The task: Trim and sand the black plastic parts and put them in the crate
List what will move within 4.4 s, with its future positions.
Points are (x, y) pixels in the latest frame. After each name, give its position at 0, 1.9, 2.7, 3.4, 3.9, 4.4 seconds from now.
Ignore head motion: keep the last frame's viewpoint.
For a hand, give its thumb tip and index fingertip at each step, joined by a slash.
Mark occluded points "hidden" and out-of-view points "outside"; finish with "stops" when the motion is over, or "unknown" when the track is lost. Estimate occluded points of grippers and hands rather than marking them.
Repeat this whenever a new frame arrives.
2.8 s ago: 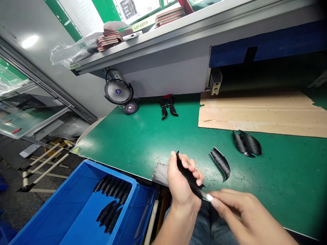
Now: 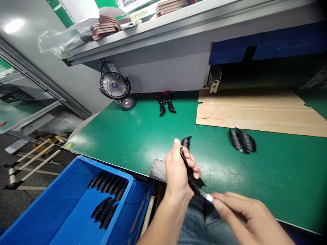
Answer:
curved black plastic part: (193, 175) (186, 145) stops
curved black plastic part: (247, 141) (245, 139) (235, 158) (204, 175) (197, 177) (198, 179)
trimming knife with pale handle: (208, 197) (250, 148) (269, 183) (236, 190) (211, 191) (211, 189)
left hand: (179, 140)/(187, 155) (169, 134)/(172, 133) (218, 158)/(212, 151) (185, 151)/(186, 167) (169, 153)/(177, 174) (170, 153)/(178, 176)
right hand: (215, 205)/(216, 221) (237, 145)/(243, 144) (243, 172)/(250, 160) (222, 188)/(218, 177) (215, 198)/(206, 196) (213, 194)/(214, 208)

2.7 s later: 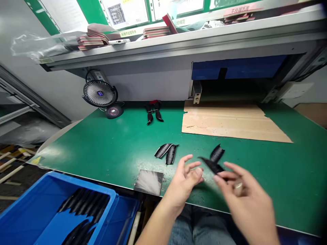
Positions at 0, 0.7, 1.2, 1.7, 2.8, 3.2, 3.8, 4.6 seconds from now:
curved black plastic part: (212, 165) (184, 184) (175, 187) (176, 189) (176, 184) (182, 193) (174, 184) (177, 187)
trimming knife with pale handle: (238, 186) (212, 196) (192, 200) (192, 199) (196, 195) (205, 195) (194, 194) (214, 202)
left hand: (197, 167)/(193, 160) (167, 161)/(169, 178) (152, 165)/(159, 186) (152, 165)/(160, 189) (157, 162)/(160, 183) (171, 169)/(174, 193) (155, 162)/(158, 182) (161, 164)/(162, 184)
right hand: (218, 178)/(223, 166) (201, 196)/(198, 185) (195, 207)/(188, 206) (193, 203)/(195, 218) (198, 208)/(192, 197) (191, 194)/(191, 198) (197, 205)/(190, 189) (195, 198)/(198, 192)

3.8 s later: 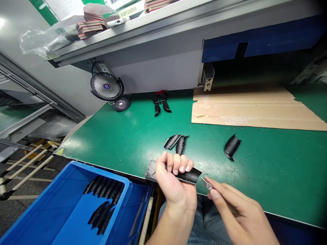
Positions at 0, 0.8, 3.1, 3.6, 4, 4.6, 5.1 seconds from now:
curved black plastic part: (188, 176) (191, 179) (204, 178) (204, 178) (222, 174) (262, 159) (262, 159)
curved black plastic part: (232, 147) (232, 147) (232, 147) (232, 147) (232, 147) (252, 161) (210, 170)
trimming knife with pale handle: (208, 185) (232, 195) hidden hidden hidden (315, 187) (249, 182)
left hand: (166, 152)/(169, 172) (172, 155)/(174, 175) (200, 157)/(195, 160) (197, 156)/(194, 159) (208, 150)/(208, 153) (229, 158)/(243, 161) (193, 147)/(201, 161)
right hand: (213, 197)/(204, 180) (211, 189)/(213, 184) unknown

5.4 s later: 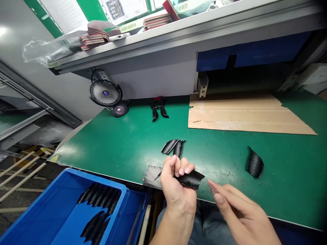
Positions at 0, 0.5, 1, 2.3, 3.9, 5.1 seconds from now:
curved black plastic part: (189, 179) (191, 186) (193, 187) (196, 184) (204, 185) (206, 190)
trimming knife with pale handle: (214, 191) (204, 198) (206, 196) (213, 208) hidden (215, 207)
left hand: (175, 156)/(172, 173) (173, 160)/(172, 180) (177, 162)/(175, 182) (181, 159)/(178, 177) (201, 166)/(199, 160) (203, 168)/(200, 160)
right hand: (215, 201)/(207, 183) (205, 198)/(195, 182) (206, 202)/(195, 184) (209, 213)/(206, 191) unknown

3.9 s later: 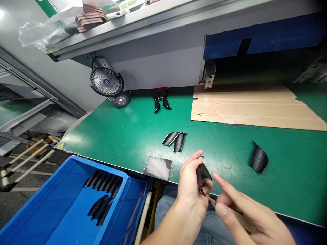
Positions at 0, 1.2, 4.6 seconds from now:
curved black plastic part: (179, 142) (179, 142) (199, 175)
curved black plastic part: (203, 177) (206, 181) (262, 165)
left hand: (201, 158)/(200, 153) (203, 160)/(200, 152) (185, 180)/(192, 170)

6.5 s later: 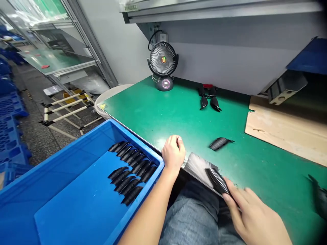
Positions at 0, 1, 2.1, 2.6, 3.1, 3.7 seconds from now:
curved black plastic part: (220, 144) (220, 144) (220, 144) (220, 144) (220, 144) (229, 144)
curved black plastic part: (217, 181) (200, 157) (213, 171) (196, 152) (258, 162) (240, 155)
left hand: (177, 137)/(179, 138) (178, 137)/(179, 140) (177, 139)/(179, 141) (179, 137)/(180, 138) (193, 137)/(193, 135) (232, 148)/(232, 145)
right hand: (216, 179)/(216, 164) (216, 176)/(213, 161) (212, 170)/(208, 158) (215, 172)/(209, 158) (266, 172)/(259, 160) (264, 166)/(254, 156)

